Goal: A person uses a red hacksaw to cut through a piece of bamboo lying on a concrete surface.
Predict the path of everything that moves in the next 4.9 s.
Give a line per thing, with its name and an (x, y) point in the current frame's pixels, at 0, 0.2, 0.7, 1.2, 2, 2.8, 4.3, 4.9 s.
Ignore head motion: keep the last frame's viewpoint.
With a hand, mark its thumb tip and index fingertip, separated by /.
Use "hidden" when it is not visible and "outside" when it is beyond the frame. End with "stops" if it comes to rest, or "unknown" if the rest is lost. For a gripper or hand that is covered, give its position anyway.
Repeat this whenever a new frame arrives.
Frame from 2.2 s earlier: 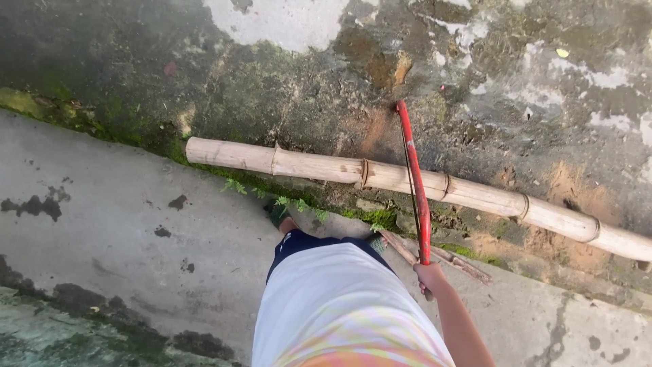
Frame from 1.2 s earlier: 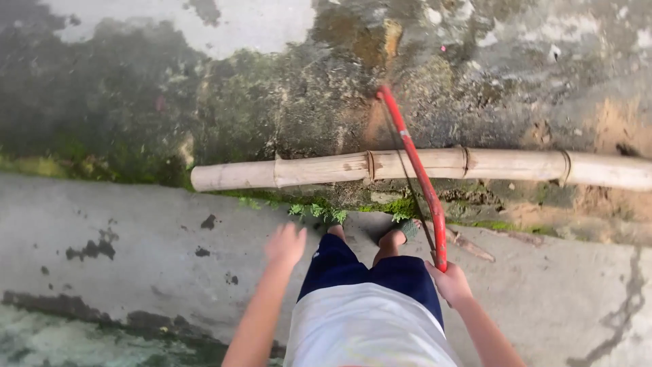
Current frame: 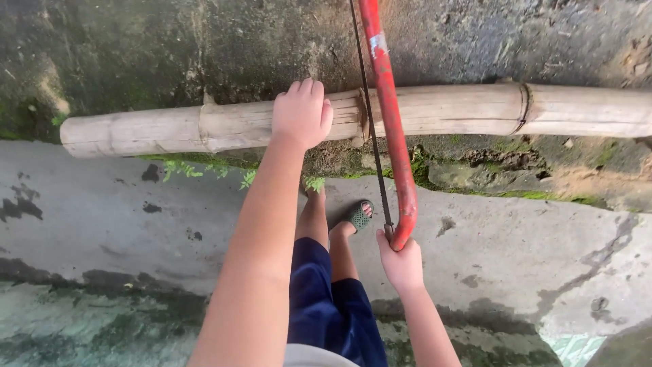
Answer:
red hacksaw: (390, 110) (410, 116) (375, 114) (369, 145) (353, 123) (360, 142) (341, 146) (326, 134)
long bamboo pole: (405, 111) (389, 113) (391, 111) (387, 111) (389, 116) (385, 107) (385, 109) (386, 119)
left hand: (325, 107)/(318, 102) (325, 106)/(316, 100) (319, 103)/(314, 98) (315, 100)/(310, 96) (312, 104)/(309, 102) stops
right hand: (378, 236)/(387, 257) (378, 233)/(383, 247) (365, 218)/(366, 231) (364, 236)/(368, 250) (357, 210)/(363, 217) (361, 235)/(364, 236) (359, 242)/(367, 248) (362, 213)/(366, 216)

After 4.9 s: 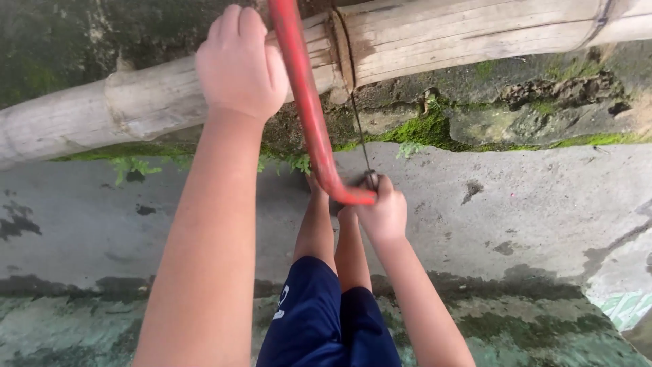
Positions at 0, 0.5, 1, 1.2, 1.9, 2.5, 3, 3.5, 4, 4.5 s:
red hacksaw: (307, 92) (331, 89) (340, 70) (427, 45) (427, 56) (347, 69) (354, 55) (397, 58) (407, 82) (400, 100)
long bamboo pole: (379, 41) (373, 35) (374, 28) (373, 26) (375, 28) (372, 29) (385, 28) (360, 32) (354, 32) (382, 26)
left hand: (258, 44)/(259, 40) (257, 48)/(255, 35) (259, 46)/(250, 29) (261, 45)/(252, 29) (264, 47)/(255, 28) (262, 49)/(253, 28) (261, 50)/(256, 33) (263, 44)/(256, 23) stops
right hand: (368, 191)/(374, 195) (366, 200)/(374, 208) (365, 194)/(376, 211) (359, 192)/(375, 212) (362, 192)/(373, 210) (363, 190)/(371, 203) (363, 179)/(372, 191) (373, 176)/(378, 187) (370, 204)/(378, 221) (378, 233)/(386, 250)

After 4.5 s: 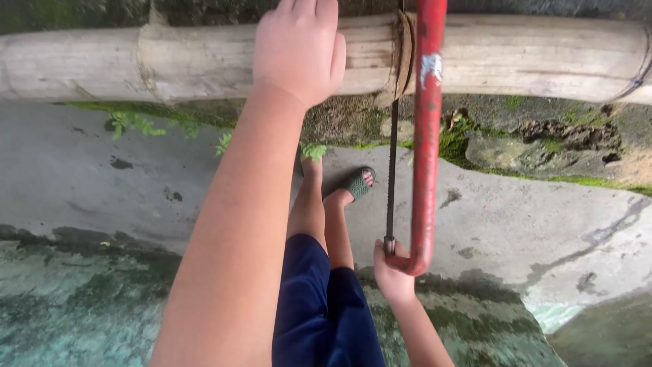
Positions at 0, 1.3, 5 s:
red hacksaw: (428, 117) (487, 150) (417, 74)
long bamboo pole: (448, 55) (441, 63) (471, 8)
left hand: (331, 35)/(326, 21) (321, 31)/(318, 28) outside
right hand: (383, 238)/(388, 255) (406, 293)/(422, 322) (369, 169)/(368, 172)

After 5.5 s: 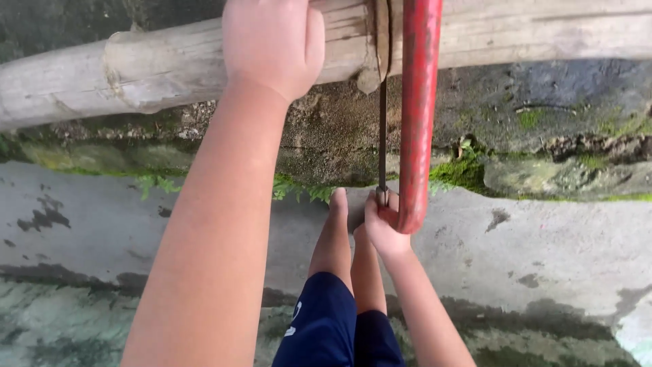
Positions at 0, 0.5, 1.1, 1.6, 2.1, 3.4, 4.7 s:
red hacksaw: (419, 97) (469, 70) (468, 86) (462, 72) (426, 85) outside outside
long bamboo pole: (444, 29) (406, 24) (401, 18) (405, 22) (443, 21) (419, 17) (399, 3)
left hand: (300, 17)/(302, 20) (303, 21)/(296, 6) (307, 24)/(298, 5) (304, 25)/(298, 13) (302, 36)/(294, 21) (303, 31)/(295, 17) (299, 19)/(288, 4)
right hand: (375, 209)/(385, 212) (379, 198)/(381, 215) (380, 225)/(381, 240) (379, 218)/(381, 232) (397, 281)/(405, 281) outside (418, 7)/outside

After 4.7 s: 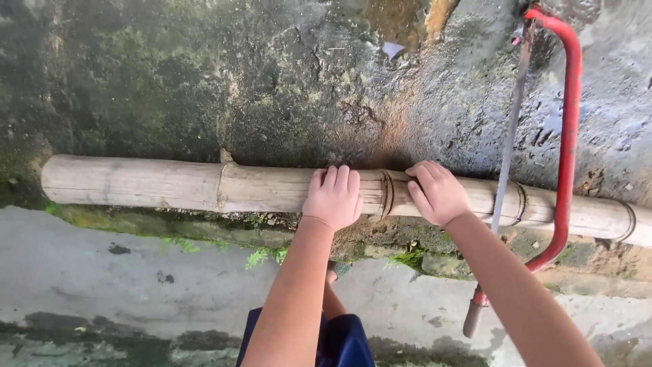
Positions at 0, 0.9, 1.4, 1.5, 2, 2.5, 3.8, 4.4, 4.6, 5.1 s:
left hand: (354, 192)/(350, 184) (392, 171)/(377, 176) (394, 166)/(385, 188) (393, 166)/(387, 190) (415, 212)/(408, 185) (391, 175)/(392, 162) (305, 164)/(347, 151) (360, 200)/(343, 164) (335, 205)/(354, 170) (332, 218)/(347, 174)
right hand: (407, 191)/(410, 176) (418, 182)/(421, 180) (419, 184)/(423, 182) (419, 184)/(422, 182) (418, 184)/(421, 181) (421, 187)/(424, 184) stops

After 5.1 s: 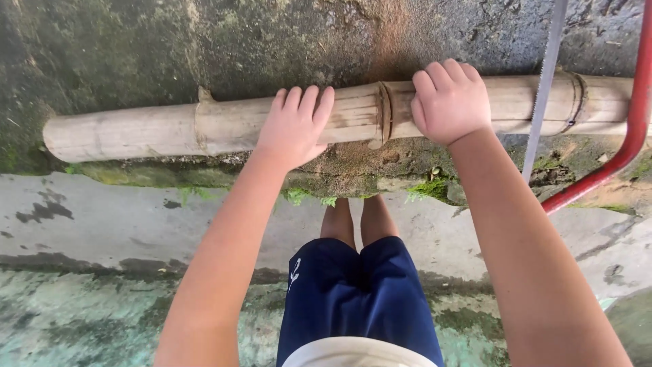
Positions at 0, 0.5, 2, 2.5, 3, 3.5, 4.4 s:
long bamboo pole: (401, 110) (406, 111) (404, 135) (408, 129) (411, 124) (413, 118) (412, 105)
left hand: (326, 146)/(330, 89) (326, 145)/(331, 90) (321, 169)/(332, 123) (323, 168)/(329, 116) (327, 170)/(330, 112) (346, 151)/(343, 92) (347, 147)/(332, 77)
right hand: (421, 93)/(425, 90) (414, 141)/(426, 88) (425, 162)/(414, 108) (426, 158)/(415, 102) (427, 159)/(417, 99) (429, 157)/(416, 96) (419, 132)/(433, 74)

